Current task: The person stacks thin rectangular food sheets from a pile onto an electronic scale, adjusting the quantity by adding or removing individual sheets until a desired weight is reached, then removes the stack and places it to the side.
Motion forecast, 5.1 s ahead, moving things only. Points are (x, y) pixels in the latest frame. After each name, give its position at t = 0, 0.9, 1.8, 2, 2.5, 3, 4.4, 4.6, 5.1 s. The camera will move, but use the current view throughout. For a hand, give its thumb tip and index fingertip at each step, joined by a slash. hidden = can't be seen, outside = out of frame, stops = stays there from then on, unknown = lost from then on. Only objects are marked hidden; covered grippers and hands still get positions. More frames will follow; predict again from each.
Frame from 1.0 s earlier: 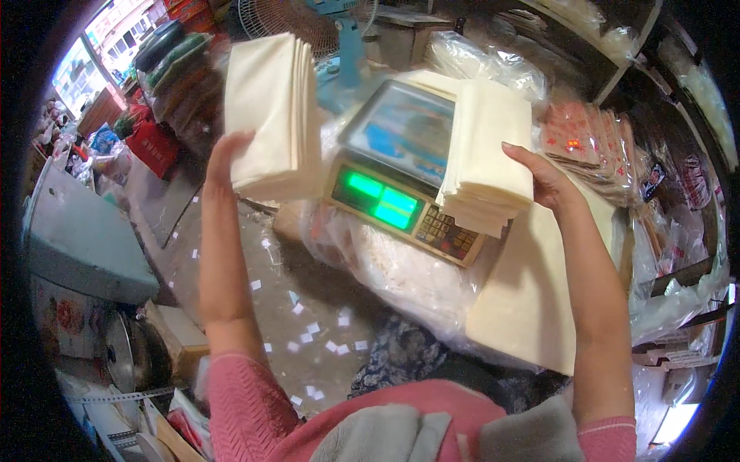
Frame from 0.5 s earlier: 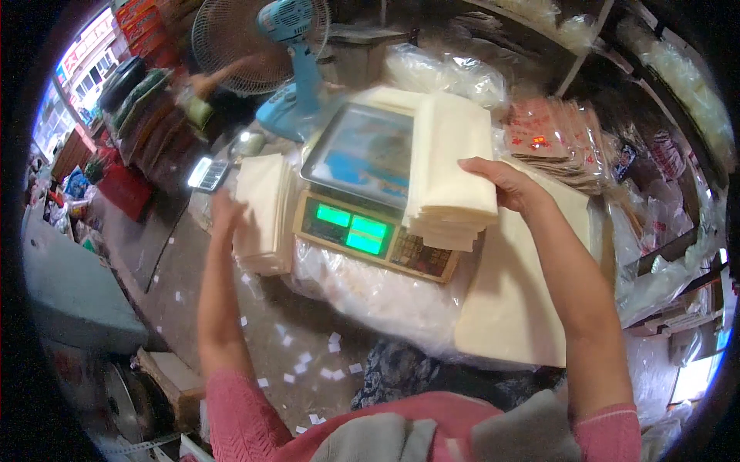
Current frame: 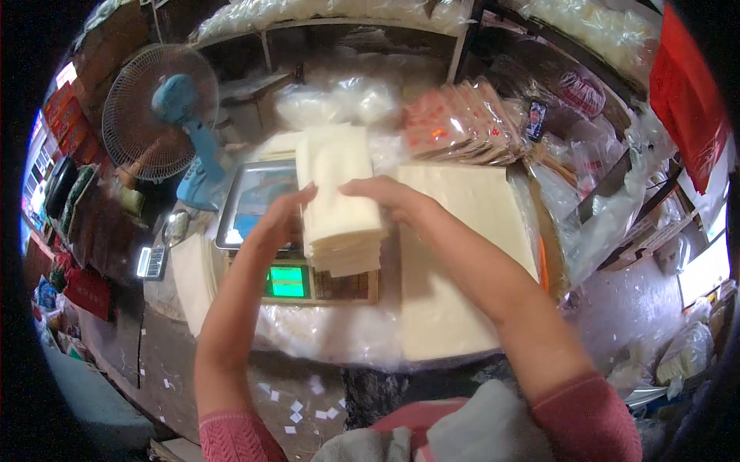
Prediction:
thick stack of folded cream food sheets: (340, 199) (221, 224) (310, 186) (320, 196) (318, 204) stops
single folded cream food sheet: hidden hidden hidden hidden hidden hidden (199, 271) (189, 277) (252, 148)
left hand: (311, 184)/(322, 195) (167, 179)/(197, 163) (285, 174)/(294, 172) (298, 186)/(308, 188) (250, 179)/(254, 184) (257, 188)/(262, 193) (201, 293)/(189, 301) (184, 289)/(180, 290) (242, 181)/(232, 162)
right hand: (342, 188)/(339, 190) (384, 320)/(378, 312) (390, 343)/(382, 330) (411, 354)/(399, 336) outside (568, 436)/(553, 441) (509, 328)/(506, 323) stops

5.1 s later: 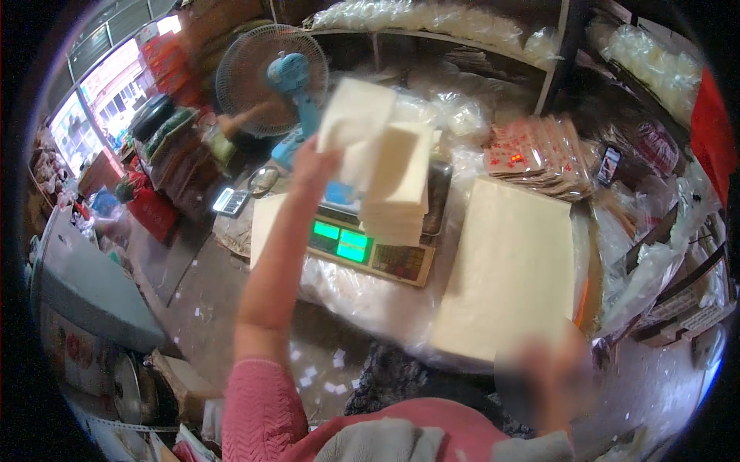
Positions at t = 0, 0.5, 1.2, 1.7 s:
single folded cream food sheet: (354, 129) (398, 161) hidden hidden
left hand: (341, 152)/(335, 135) (390, 168)/(394, 164) (359, 154)/(376, 155) (378, 168)/(386, 178)
right hand: (527, 344)/(527, 337) (519, 356)/(518, 349) (470, 267)/(469, 245) (411, 179)/(409, 175)

